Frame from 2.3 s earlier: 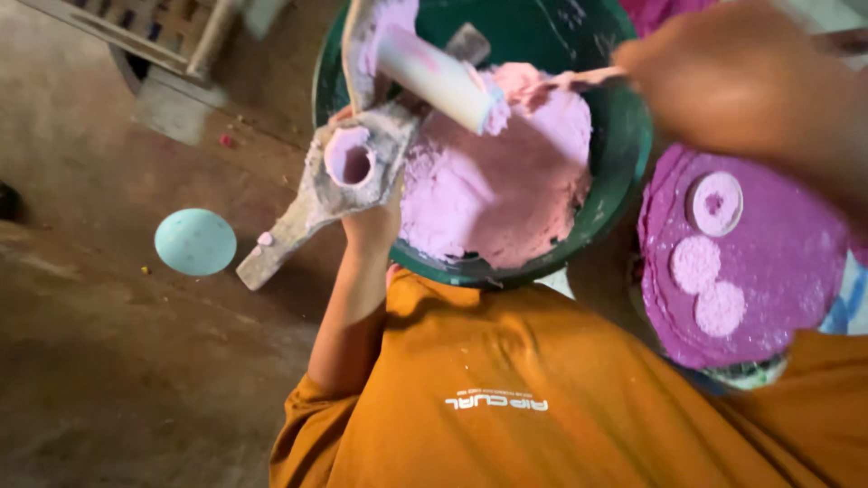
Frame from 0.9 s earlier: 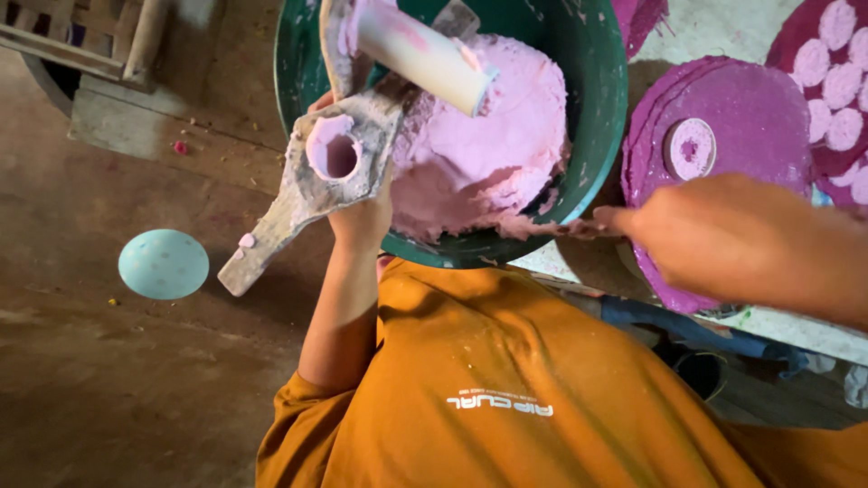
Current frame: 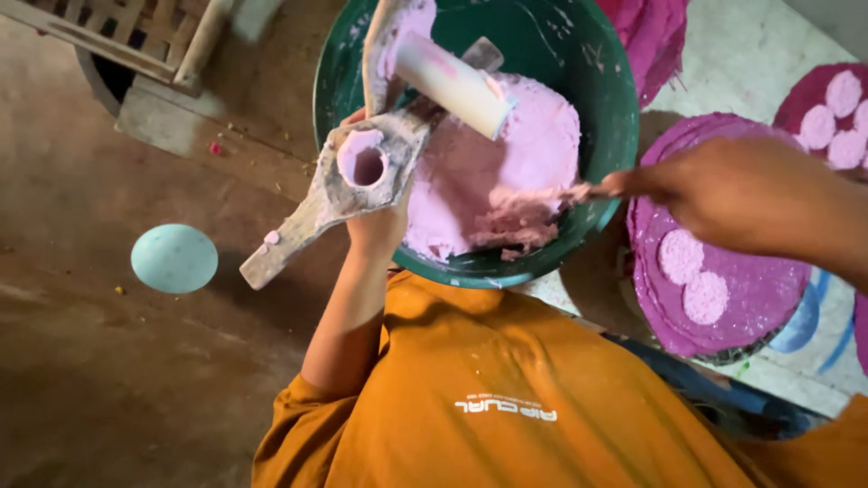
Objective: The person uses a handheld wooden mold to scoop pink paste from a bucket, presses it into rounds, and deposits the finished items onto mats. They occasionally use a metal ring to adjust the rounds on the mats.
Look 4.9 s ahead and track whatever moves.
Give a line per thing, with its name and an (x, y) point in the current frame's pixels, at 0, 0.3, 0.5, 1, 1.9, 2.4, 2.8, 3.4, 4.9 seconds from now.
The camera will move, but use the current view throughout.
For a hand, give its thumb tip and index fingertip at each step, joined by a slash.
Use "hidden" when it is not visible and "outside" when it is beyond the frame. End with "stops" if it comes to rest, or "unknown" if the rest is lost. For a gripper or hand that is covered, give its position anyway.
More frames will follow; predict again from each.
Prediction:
wooden dough press with brass nozzle: (373, 149) (368, 137) (369, 137) (350, 124) (347, 115) (336, 103) (364, 106) (444, 131) (428, 66)
wooden-handled spatula: (576, 192) (590, 212) (560, 215) (564, 161) (515, 254) (472, 205) (559, 213) (526, 158) (542, 144)
left hand: (414, 145)/(384, 121) (407, 140)/(376, 116) (404, 137)/(374, 114) (385, 132)/(347, 99) (383, 126)/(343, 90) (370, 117)/(331, 81) (389, 104)/(358, 56) (439, 123)/(440, 95) (421, 80)/outside
right hand: (668, 195)/(616, 182) (675, 213)/(620, 208) (606, 221)/(571, 218) (646, 187)/(575, 156) (566, 283)/(512, 249) (479, 262)/(442, 220) (608, 247)/(571, 214) (586, 220)/(556, 190) (565, 171)/(547, 139)

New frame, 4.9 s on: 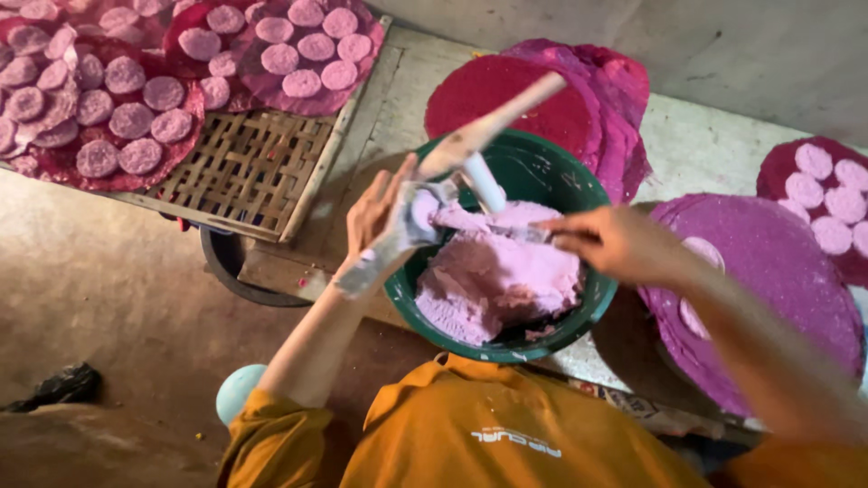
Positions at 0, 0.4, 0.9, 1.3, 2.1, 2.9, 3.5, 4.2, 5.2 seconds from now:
wooden dough press with brass nozzle: (431, 201) (442, 216) (430, 209) (457, 202) (685, 394) outside (843, 377) (799, 315) outside
wooden-handled spatula: (529, 232) (498, 231) (640, 249) (525, 293) stops
small ring mold: (701, 256) (701, 256) (701, 256) (701, 256) (701, 256) (701, 256) (701, 256) (701, 256) (720, 345)
round tray stacked with purple mats: (753, 298) (753, 298) (753, 298) (753, 298) (753, 298) (708, 316) (799, 318) stops
left hand: (428, 211)/(410, 158) (448, 225)/(443, 203) (429, 224)/(418, 194) (453, 259)/(464, 224) (697, 420)/(691, 394) (623, 257)/(604, 241) (753, 270)/(797, 251) (719, 239)/(749, 236) (721, 377)/(720, 303)
right hand: (548, 245)/(528, 227) (536, 257)/(517, 235) (528, 252)/(513, 228) (543, 258)/(541, 197) (759, 433)/(767, 397) outside outside/(824, 403) (861, 349)/(814, 386) outside

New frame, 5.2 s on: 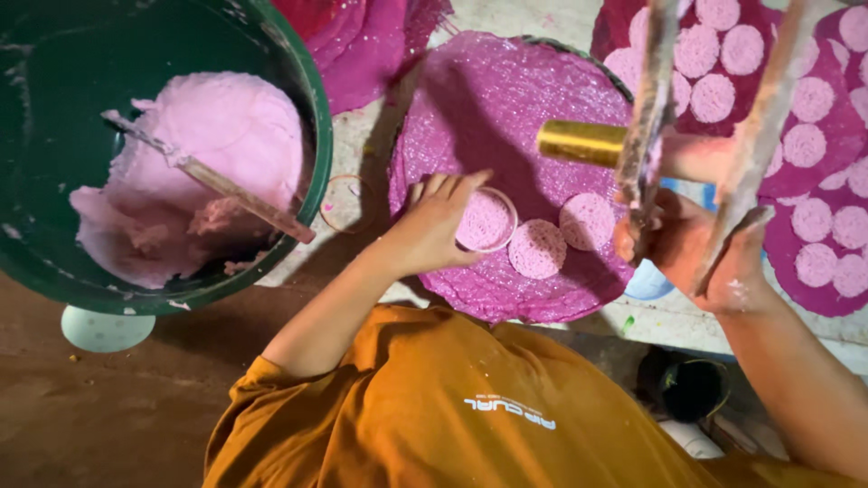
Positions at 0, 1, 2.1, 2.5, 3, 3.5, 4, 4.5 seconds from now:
wooden dough press with brass nozzle: (685, 156) (502, 122) (511, 128) (503, 113) (637, 119) (727, 172) (670, 151) (552, 163)
small ring mold: (484, 220) (466, 170) (466, 170) (466, 170) (463, 166) (500, 86) (486, 131) (485, 141)
left hand: (477, 257)/(484, 169) (328, 24)/(372, 28) (381, 33)/(403, 42) (377, 19)/(403, 23) (461, 203)/(443, 107) (481, 103)/(464, 24) (448, 181)/(476, 152) (459, 42)/(485, 35)
right hand: (773, 210)/(629, 200) (568, 138)/(563, 200) (559, 142)/(569, 197) (555, 135)/(555, 166) (702, 181)/(609, 182) (758, 250)/(658, 224) (718, 231)/(628, 207) (603, 171)/(585, 216)

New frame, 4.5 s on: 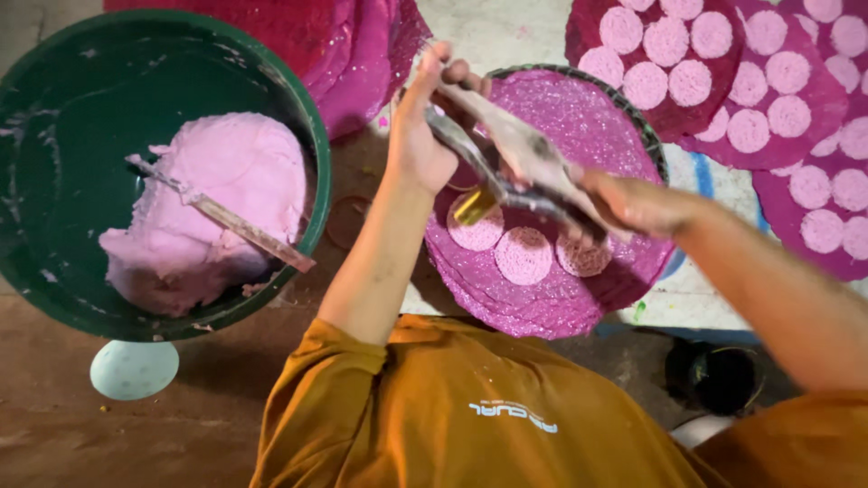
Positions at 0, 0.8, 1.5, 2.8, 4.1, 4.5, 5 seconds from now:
wooden dough press with brass nozzle: (522, 165) (489, 118) (557, 54) (39, 168) outside (129, 193) (97, 180)
wooden-handled spatula: (221, 214) (221, 214) (221, 214) (221, 214) (204, 260) (156, 169) outside
left hand: (418, 66)/(442, 58) (379, 49)/(396, 68) (473, 106)/(479, 60) (62, 246)/(108, 220) (33, 148)/outside (141, 200)/(75, 121) (136, 198)/(66, 124)
right hand: (574, 168)/(565, 213) (529, 125)/(548, 153) (624, 88)/(611, 111) (156, 33)/outside (293, 258)/(266, 248) (256, 165)/(268, 172) (165, 182)/(154, 168)

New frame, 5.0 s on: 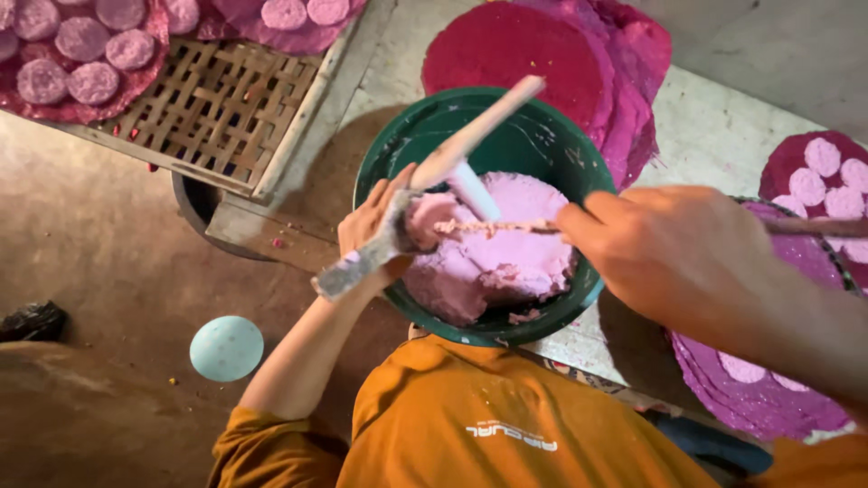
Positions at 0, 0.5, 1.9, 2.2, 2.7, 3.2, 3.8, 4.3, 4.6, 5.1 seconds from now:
wooden dough press with brass nozzle: (427, 210) (425, 204) (376, 102) (450, 133) (591, 319) (736, 267) (768, 255) (756, 246) (740, 252) (851, 278)
wooden-handled spatula: (542, 226) (527, 216) (476, 227) (467, 255) stops
left hand: (447, 230)/(427, 167) (438, 216)/(418, 150) (400, 129)/(362, 71) (451, 203)/(457, 168) (560, 333)/(565, 300) (658, 321)/(666, 296) (715, 156)/(741, 154) (701, 146)/(728, 154) (654, 162)/(684, 190) (618, 226)/(618, 213)
right hand: (578, 245)/(568, 232) (563, 236)/(558, 225) (494, 247)/(480, 225) (535, 223)/(526, 171) (697, 375)/(724, 325) outside/(750, 299) (817, 284)/(765, 323) (797, 280)/(760, 324) (813, 290)/(744, 314) outside/(799, 296)

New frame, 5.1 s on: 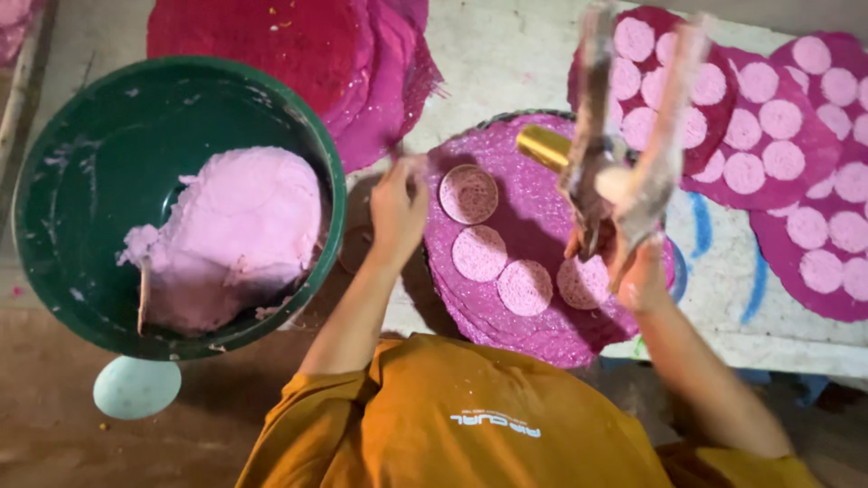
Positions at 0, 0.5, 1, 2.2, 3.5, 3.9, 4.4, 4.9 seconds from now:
wooden dough press with brass nozzle: (613, 183) (682, 334) (728, 354) (721, 355) (567, 211) (533, 191) (539, 184) (550, 187)
small ring mold: (468, 194) (468, 194) (513, 268) (516, 273) (511, 213) stops
round tray stacked with purple mats: (540, 240) (521, 240) (569, 234) stops
left hand: (425, 182)/(426, 167) (420, 211)/(419, 196) (499, 311)/(500, 220) (515, 307)/(527, 241) (478, 105)/(519, 111) (442, 110)/(463, 111) (466, 107)/(478, 112) (472, 110)/(487, 117)
right hand: (663, 241)/(588, 211) (693, 411)/(633, 338) (724, 432)/(664, 343) (706, 438)/(655, 350) (622, 235)/(586, 274) (579, 209)/(581, 273) (581, 208)/(585, 246) (585, 207)/(589, 254)

